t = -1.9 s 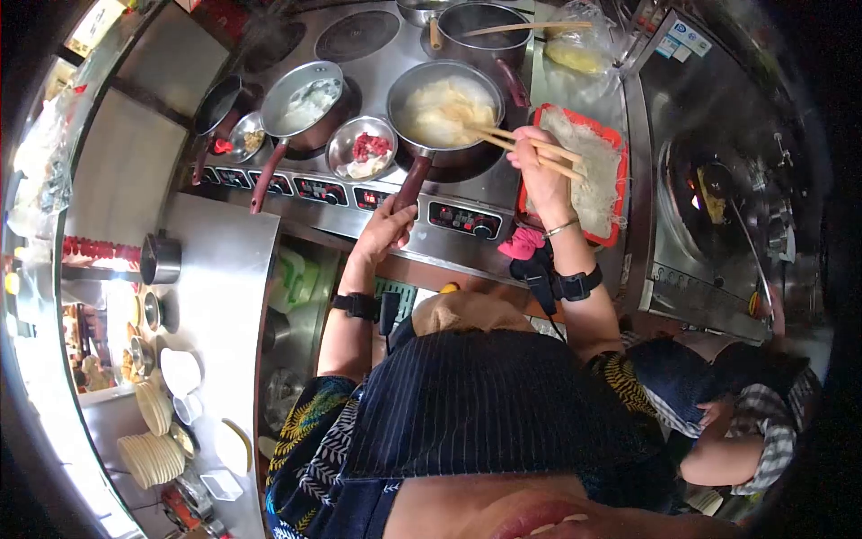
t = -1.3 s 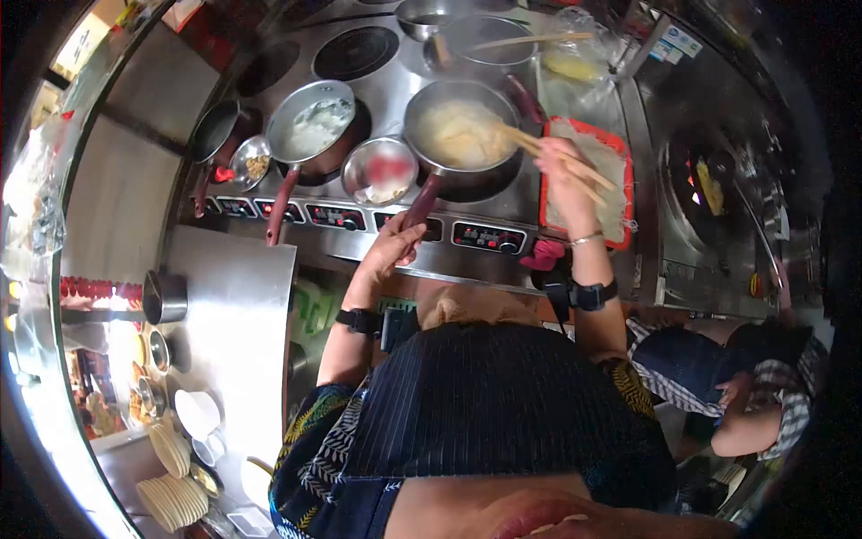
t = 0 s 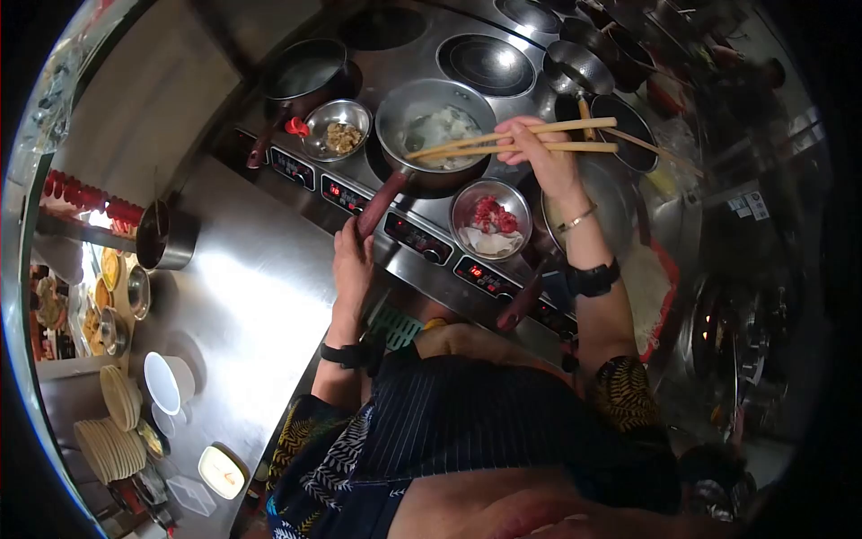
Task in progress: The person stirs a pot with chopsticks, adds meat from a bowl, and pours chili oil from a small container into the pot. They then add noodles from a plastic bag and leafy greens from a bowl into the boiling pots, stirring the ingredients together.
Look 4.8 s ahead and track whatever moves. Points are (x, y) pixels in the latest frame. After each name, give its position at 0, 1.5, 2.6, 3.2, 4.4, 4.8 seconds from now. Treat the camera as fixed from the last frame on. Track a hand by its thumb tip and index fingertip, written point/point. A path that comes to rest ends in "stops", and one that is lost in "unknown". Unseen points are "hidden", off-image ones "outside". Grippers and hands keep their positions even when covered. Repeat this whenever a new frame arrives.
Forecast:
pair of long wooden chopsticks: (519, 140) (522, 143) (660, 297) (626, 306) (658, 367) (654, 377)
left hand: (369, 237)/(354, 216) (372, 238)/(356, 217) (376, 238)/(360, 217) (539, 310)/(537, 292) (540, 307)/(537, 299) (551, 307)/(549, 302)
right hand: (510, 127)/(495, 130) (520, 129)/(513, 132) (670, 296)/(665, 285) (624, 300)/(619, 292) (657, 369)/(655, 368) (651, 383)/(648, 375)

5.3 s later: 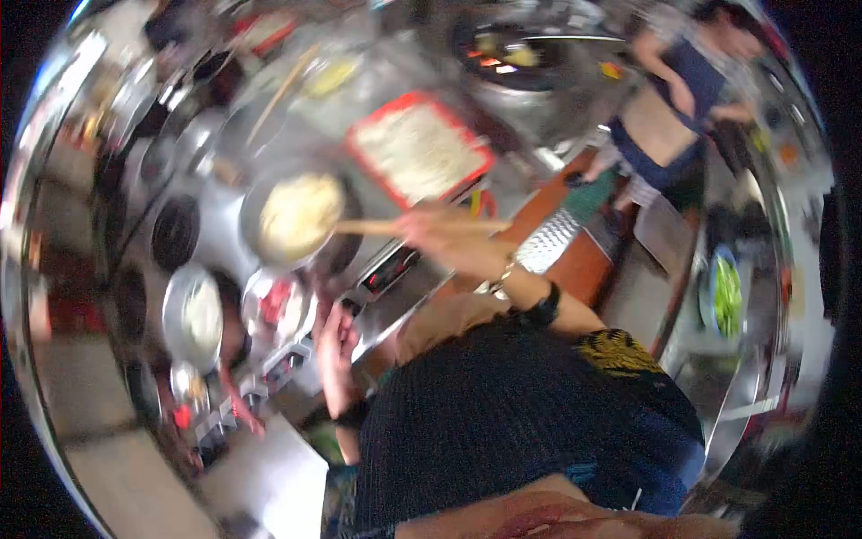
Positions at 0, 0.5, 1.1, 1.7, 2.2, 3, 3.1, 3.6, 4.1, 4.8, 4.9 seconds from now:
pair of long wooden chopsticks: (411, 228) (359, 221) (333, 213) (328, 200) (347, 165) (344, 178) (350, 181) (348, 173) (362, 167) (360, 169) (355, 173)
right hand: (411, 241)/(402, 229) (351, 221)/(346, 220) (334, 220)/(334, 222) (314, 194)/(313, 197) (338, 152)/(335, 156) (349, 160)/(346, 166) (353, 156)/(348, 165) (339, 162)/(334, 165) (383, 145)/(372, 155) (354, 160)/(352, 162) (342, 176)/(339, 175)

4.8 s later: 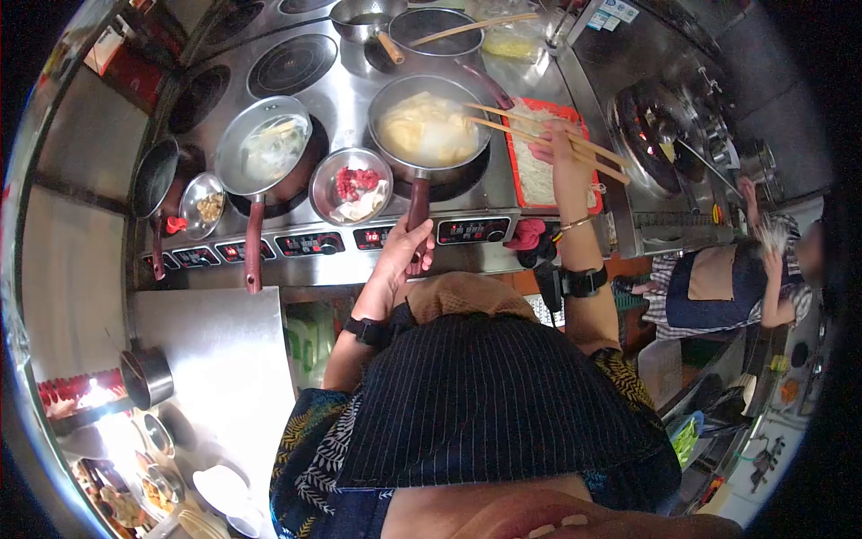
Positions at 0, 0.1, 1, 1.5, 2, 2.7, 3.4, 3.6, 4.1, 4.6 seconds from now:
pair of long wooden chopsticks: (550, 137) (546, 137) (559, 148) (493, 136) (518, 130) (360, 114) (510, 125) (556, 135) (524, 129) (557, 135)
right hand: (552, 127)/(545, 127) (536, 130)/(531, 128) (552, 138)/(546, 138) (500, 126)/(489, 128) (561, 140)/(549, 138) (377, 94)/(365, 99) (524, 114)/(511, 116) (565, 116)/(552, 120) (527, 114)/(519, 116) (560, 117)/(550, 117)

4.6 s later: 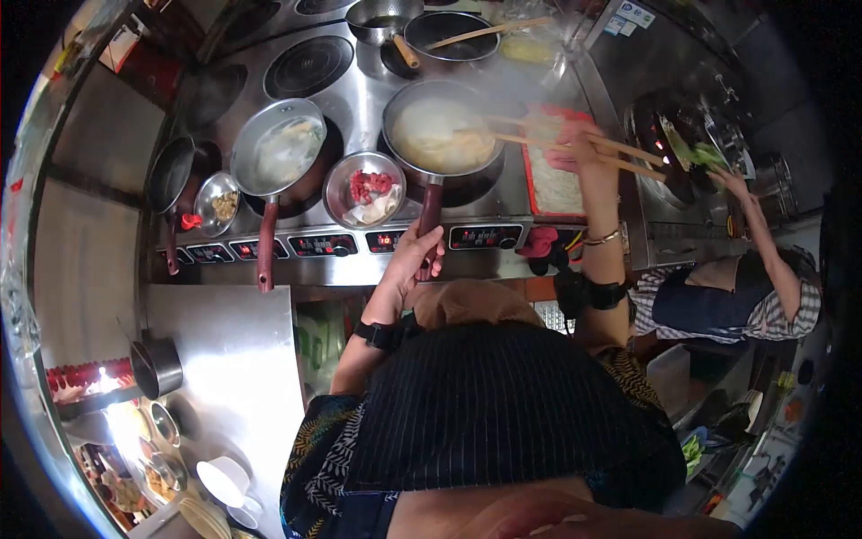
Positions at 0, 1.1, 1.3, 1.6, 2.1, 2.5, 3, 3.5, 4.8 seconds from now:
pair of long wooden chopsticks: (568, 146) (497, 146) (517, 145) (526, 140) (484, 101) (415, 115) (487, 151) (556, 152) (546, 124)
right hand: (571, 127)/(561, 127) (516, 137)/(506, 135) (536, 141)/(525, 139) (567, 145)/(553, 143) (546, 111)/(526, 108) (442, 104)/(428, 104) (508, 142)/(501, 139) (573, 144)/(561, 143) (588, 130)/(572, 127)

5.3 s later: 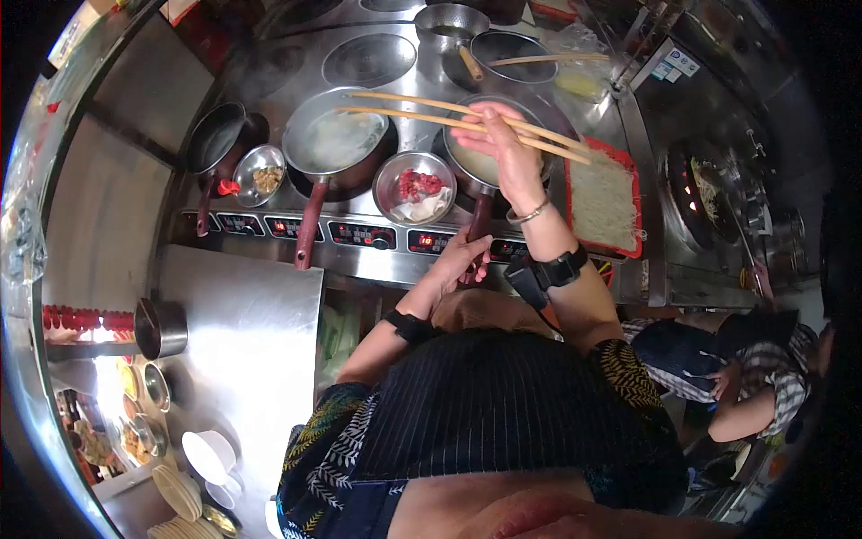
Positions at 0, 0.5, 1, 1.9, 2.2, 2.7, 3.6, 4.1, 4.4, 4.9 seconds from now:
pair of long wooden chopsticks: (471, 120) (592, 182) (548, 172) (594, 174) (562, 176) (595, 182) (577, 168) (567, 119) (481, 116) (572, 186)
right hand: (499, 107)/(481, 108) (598, 174)/(589, 173) (568, 169)/(558, 167) (600, 164)/(589, 163) (578, 169)/(566, 168) (619, 180)/(607, 176) (614, 177)/(601, 174) (619, 138)/(602, 133) (512, 104)/(495, 102) (568, 172)/(562, 169)

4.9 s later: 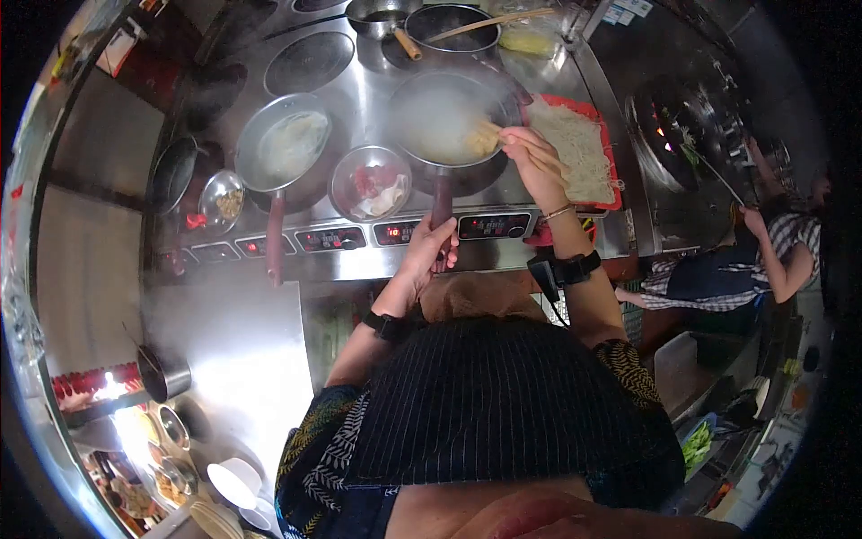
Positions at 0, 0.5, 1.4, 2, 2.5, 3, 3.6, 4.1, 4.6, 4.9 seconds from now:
pair of long wooden chopsticks: (525, 148) (530, 138) (542, 168) (534, 162) (562, 163) (512, 188) stops
handful of leafy greens: hidden hidden hidden hidden hidden hidden hidden (693, 459) (701, 470) (712, 470)
left hand: (454, 220)/(453, 223) (455, 217)/(451, 223) (349, 214)/(344, 216) (350, 215)/(345, 216) (351, 215)/(347, 218) (334, 209)/(332, 209) (636, 260)/(623, 268) (685, 302)/(677, 305) stops
right hand: (519, 134)/(512, 133) (526, 128)/(514, 124) (530, 159)/(520, 158) (521, 157)/(517, 153) (544, 146)/(536, 142) (545, 204)/(541, 169) (707, 388)/(711, 385) (685, 451)/(693, 453) (700, 475)/(701, 476) (708, 477)/(706, 480)

